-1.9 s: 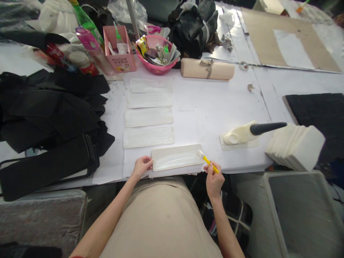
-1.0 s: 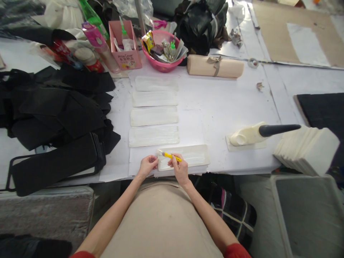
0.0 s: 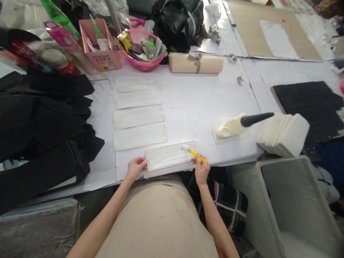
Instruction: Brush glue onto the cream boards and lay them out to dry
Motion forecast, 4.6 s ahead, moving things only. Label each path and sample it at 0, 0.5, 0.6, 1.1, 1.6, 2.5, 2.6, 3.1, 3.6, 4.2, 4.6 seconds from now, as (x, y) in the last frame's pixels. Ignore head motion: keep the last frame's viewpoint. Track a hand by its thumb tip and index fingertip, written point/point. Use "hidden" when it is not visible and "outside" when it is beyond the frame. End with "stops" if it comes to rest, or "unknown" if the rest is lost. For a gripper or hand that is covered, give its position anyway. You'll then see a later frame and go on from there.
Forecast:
yellow-handled glue brush: (195, 154) (164, 165) (162, 161) (173, 162) (174, 168) (205, 165) (197, 164) (210, 155) (174, 167) (166, 163) (216, 158)
right hand: (198, 157)/(196, 155) (167, 167)/(164, 164) (166, 164)/(163, 161) (179, 163)/(176, 162) (182, 171)/(178, 167) (207, 168)/(205, 164) (205, 167)/(202, 163) (208, 160)/(206, 156) (179, 169)/(176, 166) (170, 166)/(167, 163) (220, 162)/(219, 158)

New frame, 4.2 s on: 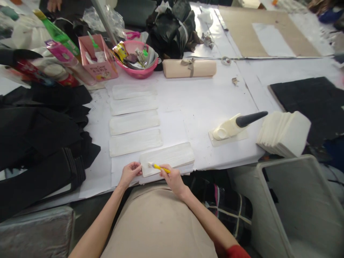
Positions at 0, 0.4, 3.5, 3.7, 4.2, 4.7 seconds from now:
yellow-handled glue brush: (159, 168) (210, 161) hidden hidden (235, 143) (228, 140)
cream rectangular board: (167, 158) (164, 160) (180, 87) (180, 88) stops
left hand: (143, 166)/(141, 168) (140, 165)/(136, 169) (164, 85)/(162, 82) (163, 86)/(162, 85) unknown
right hand: (163, 170)/(160, 168) (213, 165)/(213, 161) unknown

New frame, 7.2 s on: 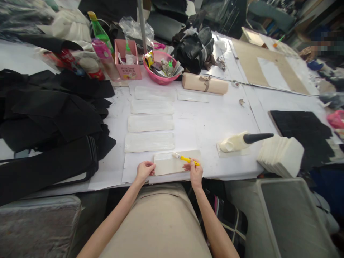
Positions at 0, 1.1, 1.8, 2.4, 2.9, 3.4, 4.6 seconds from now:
yellow-handled glue brush: (186, 159) (193, 173) (211, 172) (211, 170) (179, 167) (172, 171) (176, 165)
right hand: (192, 159)/(190, 159) (197, 175)/(195, 173) (215, 173)/(213, 172) (211, 173)/(210, 170) (184, 169)/(181, 166) (174, 172)/(172, 170) (185, 167)/(181, 165)

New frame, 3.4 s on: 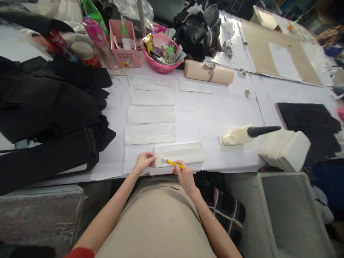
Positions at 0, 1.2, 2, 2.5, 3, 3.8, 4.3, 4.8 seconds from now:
yellow-handled glue brush: (173, 163) (176, 158) (208, 164) (188, 170) (204, 167) (169, 160) (201, 161) (224, 160)
right hand: (175, 165)/(172, 163) (186, 159)/(182, 158) (208, 167)/(205, 163) (187, 175)/(185, 171) (207, 171)/(204, 168) (175, 161)/(172, 160) (204, 164)/(202, 162) (229, 164)/(226, 161)

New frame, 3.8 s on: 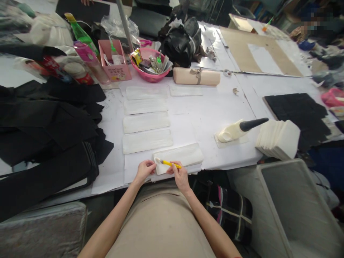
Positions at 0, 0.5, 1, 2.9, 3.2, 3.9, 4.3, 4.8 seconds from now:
yellow-handled glue brush: (168, 163) (199, 161) (221, 156) (234, 148) (233, 149) (234, 141) (233, 142) (240, 143)
cream rectangular board: (178, 158) (177, 158) (182, 158) (190, 100) (189, 102) stops
left hand: (158, 165)/(155, 166) (157, 166)/(155, 167) (162, 161)/(157, 165) (174, 101)/(173, 102) (174, 103)/(172, 104) (174, 107)/(171, 108) (167, 143)/(161, 146) (159, 164)/(153, 169)
right hand: (174, 164)/(171, 163) (202, 163)/(200, 161) (226, 159)/(223, 157) (241, 150)/(235, 150) (239, 151)/(234, 151) (234, 144)/(231, 141) (233, 143)/(229, 141) (244, 145)/(241, 145)

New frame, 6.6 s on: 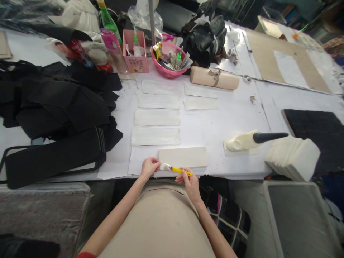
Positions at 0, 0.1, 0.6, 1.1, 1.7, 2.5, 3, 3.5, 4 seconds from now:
yellow-handled glue brush: (177, 170) (185, 170) (203, 170) (196, 168) (186, 162) (203, 158) (190, 162) (170, 164) (170, 167)
right hand: (184, 171)/(181, 169) (191, 171)/(188, 169) (207, 174)/(205, 170) (199, 171)/(197, 168) (189, 164)/(187, 162) (208, 160)/(205, 158) (190, 170)/(187, 165) (171, 172)/(167, 168) (171, 176)/(167, 171)

